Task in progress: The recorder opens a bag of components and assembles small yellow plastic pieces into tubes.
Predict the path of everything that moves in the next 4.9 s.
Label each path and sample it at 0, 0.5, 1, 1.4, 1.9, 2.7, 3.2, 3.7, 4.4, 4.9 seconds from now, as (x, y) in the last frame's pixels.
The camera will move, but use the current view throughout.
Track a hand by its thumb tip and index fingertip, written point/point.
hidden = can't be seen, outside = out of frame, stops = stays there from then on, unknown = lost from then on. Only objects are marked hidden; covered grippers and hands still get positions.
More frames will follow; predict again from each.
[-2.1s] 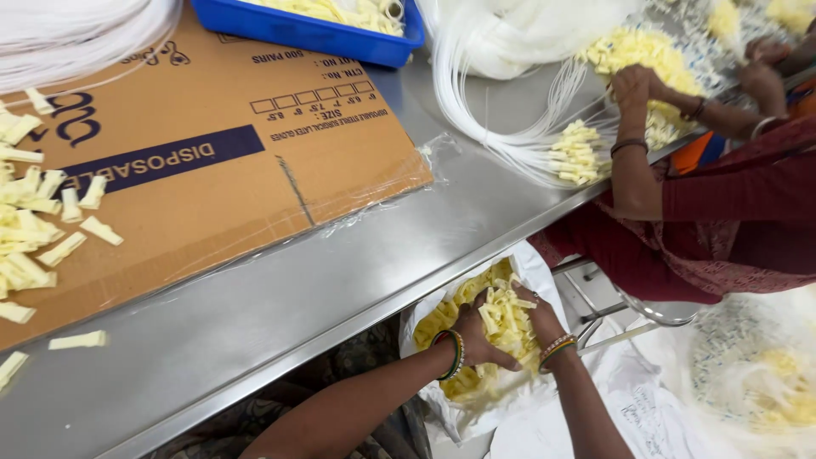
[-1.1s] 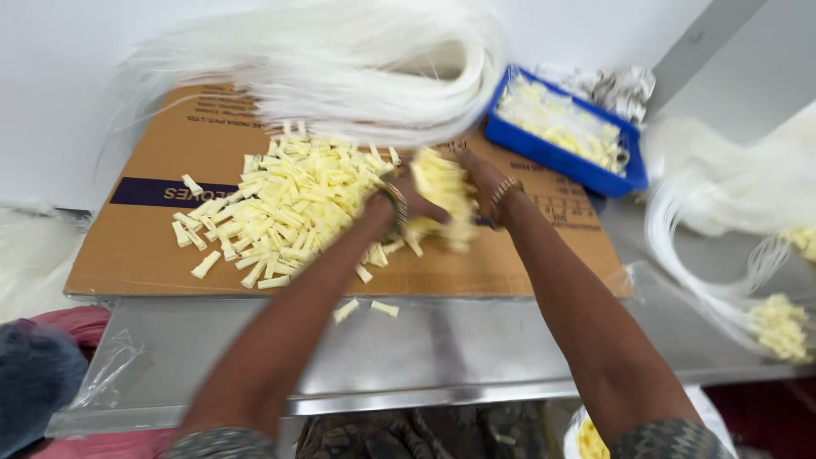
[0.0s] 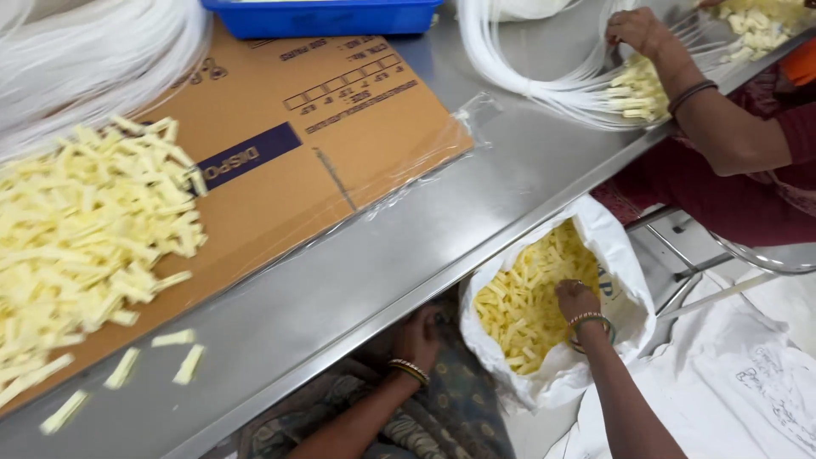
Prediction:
handful of yellow plastic clamps: hidden hidden (530, 311) (527, 316) (583, 324) (174, 187) hidden hidden hidden hidden
left hand: (433, 316)/(438, 307) (537, 323)/(522, 309) (539, 326)/(495, 294) (538, 348)/(514, 302) (593, 379)/(566, 301) (227, 234)/(140, 170) (311, 241)/(305, 209) (376, 219)/(383, 216) (529, 395)/(501, 326) (546, 399)/(513, 335)
right hand: (559, 284)/(562, 281) (547, 246)/(554, 240) (549, 277)/(552, 270) (544, 290)/(527, 295) (609, 296)/(580, 298) (138, 137)/(146, 161) (484, 211)/(475, 224) (546, 308)/(561, 307) (539, 331)/(558, 338) (543, 329)/(544, 340)

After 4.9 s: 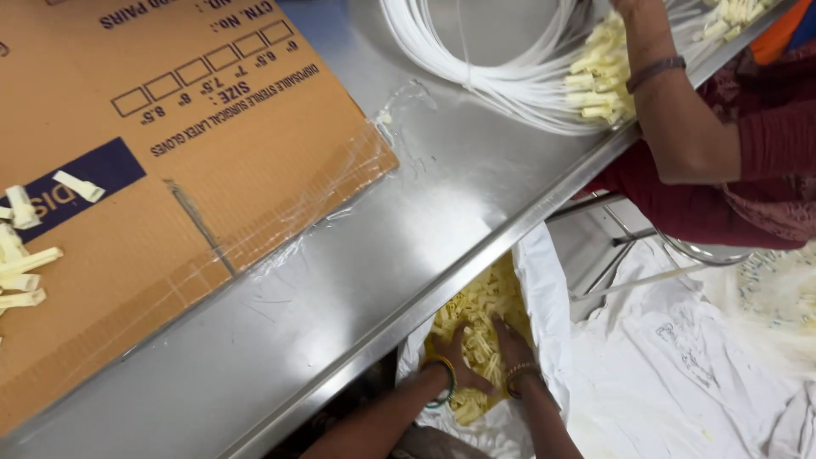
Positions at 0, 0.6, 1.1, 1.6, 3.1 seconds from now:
handful of yellow plastic clamps: (482, 347) (492, 352) (519, 391) (257, 204) hidden
left hand: (492, 396)/(461, 320) (501, 409)/(473, 318) outside/(491, 321) (297, 293)/(205, 131) outside
right hand: (495, 314)/(497, 323) (509, 313)/(515, 312) (549, 340)/(521, 336) (137, 102)/(198, 147) outside

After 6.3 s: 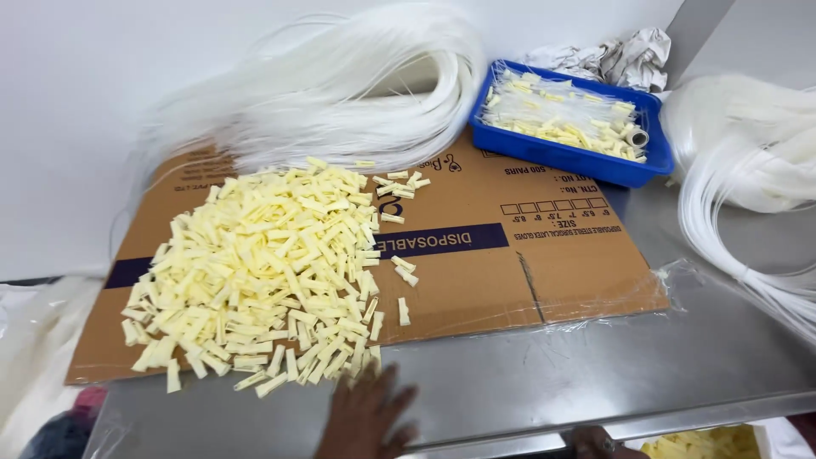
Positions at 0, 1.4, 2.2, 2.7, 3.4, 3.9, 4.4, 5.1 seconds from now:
bundle of clear tubes: hidden hidden hidden (467, 95) (544, 91) (576, 252) (558, 207) (580, 239)
left hand: (412, 426)/(407, 391) (413, 178)/(392, 157) unknown
right hand: (587, 436)/(580, 434) (509, 107)/(512, 105) (435, 80)/(459, 56) (467, 75)/(475, 23) unknown

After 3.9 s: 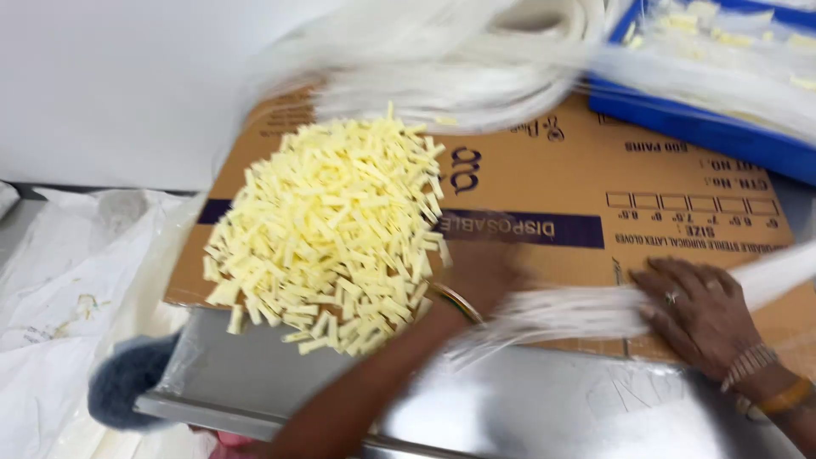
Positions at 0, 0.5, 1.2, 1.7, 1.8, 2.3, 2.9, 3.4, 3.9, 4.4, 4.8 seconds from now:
bundle of clear tubes: (695, 296) (677, 218) (696, 269) (649, 268) (650, 266) (644, 256) stops
yellow plastic clamp: hidden (444, 298) (430, 292) (478, 294) (475, 294) (419, 277) (407, 283) (431, 280) (522, 353) (578, 399) (578, 399)
yellow plastic clamp: hidden hidden hidden hidden hidden hidden (419, 225) (419, 225) (419, 225) (421, 215) (400, 281)
thin clear tube: hidden hidden hidden hidden hidden (488, 263) (445, 250) (498, 324) (542, 350) (508, 410) (508, 410)
left hand: (531, 271)/(516, 230) (440, 200)/(436, 172) (416, 291)/(428, 279) (480, 298)/(488, 274) (475, 295)/(485, 267) (430, 283)/(420, 255) (408, 285)/(402, 259) (425, 280)/(426, 255) (516, 343)/(527, 321) (426, 230)/(432, 215) (402, 280)/(398, 266)
right hand: (648, 301)/(642, 267) (633, 212)/(643, 198) (663, 258)/(692, 242) (574, 256)/(571, 257) (560, 255)/(557, 251) (524, 285)/(522, 277) (494, 263)/(488, 247) (529, 357)/(524, 341) (537, 375)/(530, 344) (564, 267)/(563, 264) (536, 252)/(540, 251)

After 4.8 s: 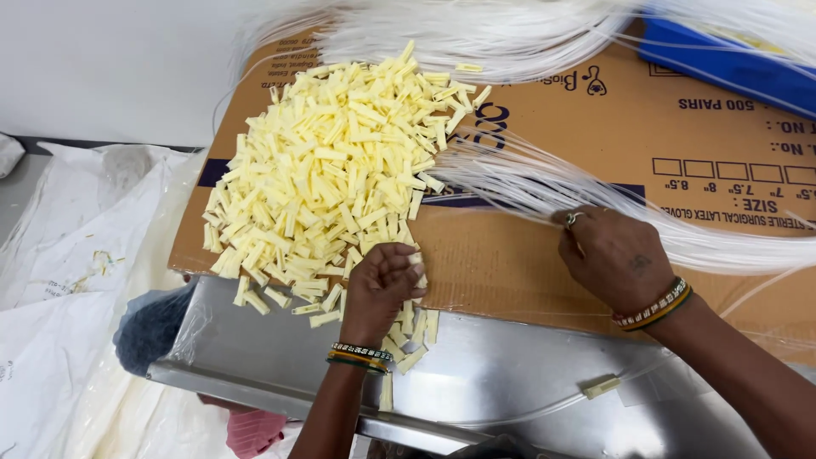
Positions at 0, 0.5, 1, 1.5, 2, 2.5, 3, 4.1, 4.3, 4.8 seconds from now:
yellow plastic clamp: (417, 269) (412, 257) (417, 261) (415, 263) (415, 266) (432, 275) (515, 348) (577, 412) stops
yellow plastic clamp: hidden hidden hidden hidden hidden hidden hidden (462, 269) (469, 265) (479, 281)
thin clear tube: (548, 219) (439, 304) (500, 336) (519, 341) (525, 332) (525, 335) (543, 358) (509, 417) stops
thin clear tube: hidden hidden hidden hidden hidden hidden hidden (494, 282) (477, 316) (516, 313)
left hand: (419, 267)/(414, 252) (404, 260)/(407, 232) (409, 266)/(406, 235) (410, 270)/(401, 236) (410, 272)/(400, 239) (422, 280)/(414, 246) (482, 347)/(493, 330) (465, 263)/(443, 258) (479, 272)/(468, 259) (478, 276)/(463, 263)
right hand: (566, 235)/(570, 235) (495, 313)/(492, 296) (554, 367)/(548, 347) (568, 372)/(558, 354) (561, 353)/(554, 340) (532, 347)/(526, 328) (537, 373)/(524, 333) (543, 299)/(532, 282) (515, 326)/(503, 304) (538, 340)/(536, 327)

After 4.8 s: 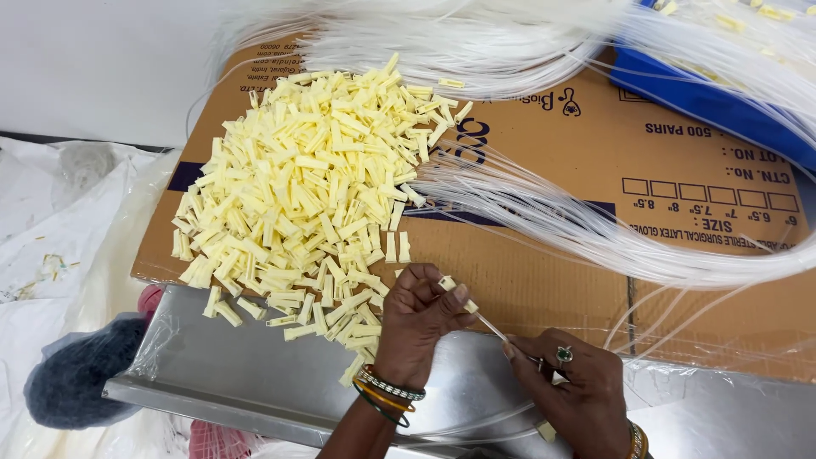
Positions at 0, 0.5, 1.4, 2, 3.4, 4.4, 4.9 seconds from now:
yellow plastic clamp: (458, 295) (461, 297) (603, 363) (603, 363) (603, 363) hidden hidden
yellow plastic clamp: hidden hidden hidden (407, 276) (554, 358) hidden hidden
yellow plastic clamp: hidden hidden hidden hidden hidden (419, 265) (445, 281)
thin clear tube: (495, 330) (508, 332) (563, 401) (563, 401) (563, 401) hidden hidden
thin clear tube: hidden hidden hidden (558, 233) (491, 346) hidden hidden
left hand: (457, 289)/(442, 276) (467, 295)/(446, 286) (429, 310)/(421, 293) (411, 276)/(410, 253) (411, 243)/(417, 233) (417, 273)/(417, 240) (456, 296)/(445, 265)
right hand: (513, 354)/(513, 341) (513, 352)/(517, 342) (678, 359)/(669, 325) (573, 243)/(569, 235) (605, 291)/(596, 276) (509, 342)/(508, 326) (505, 335)/(499, 315)

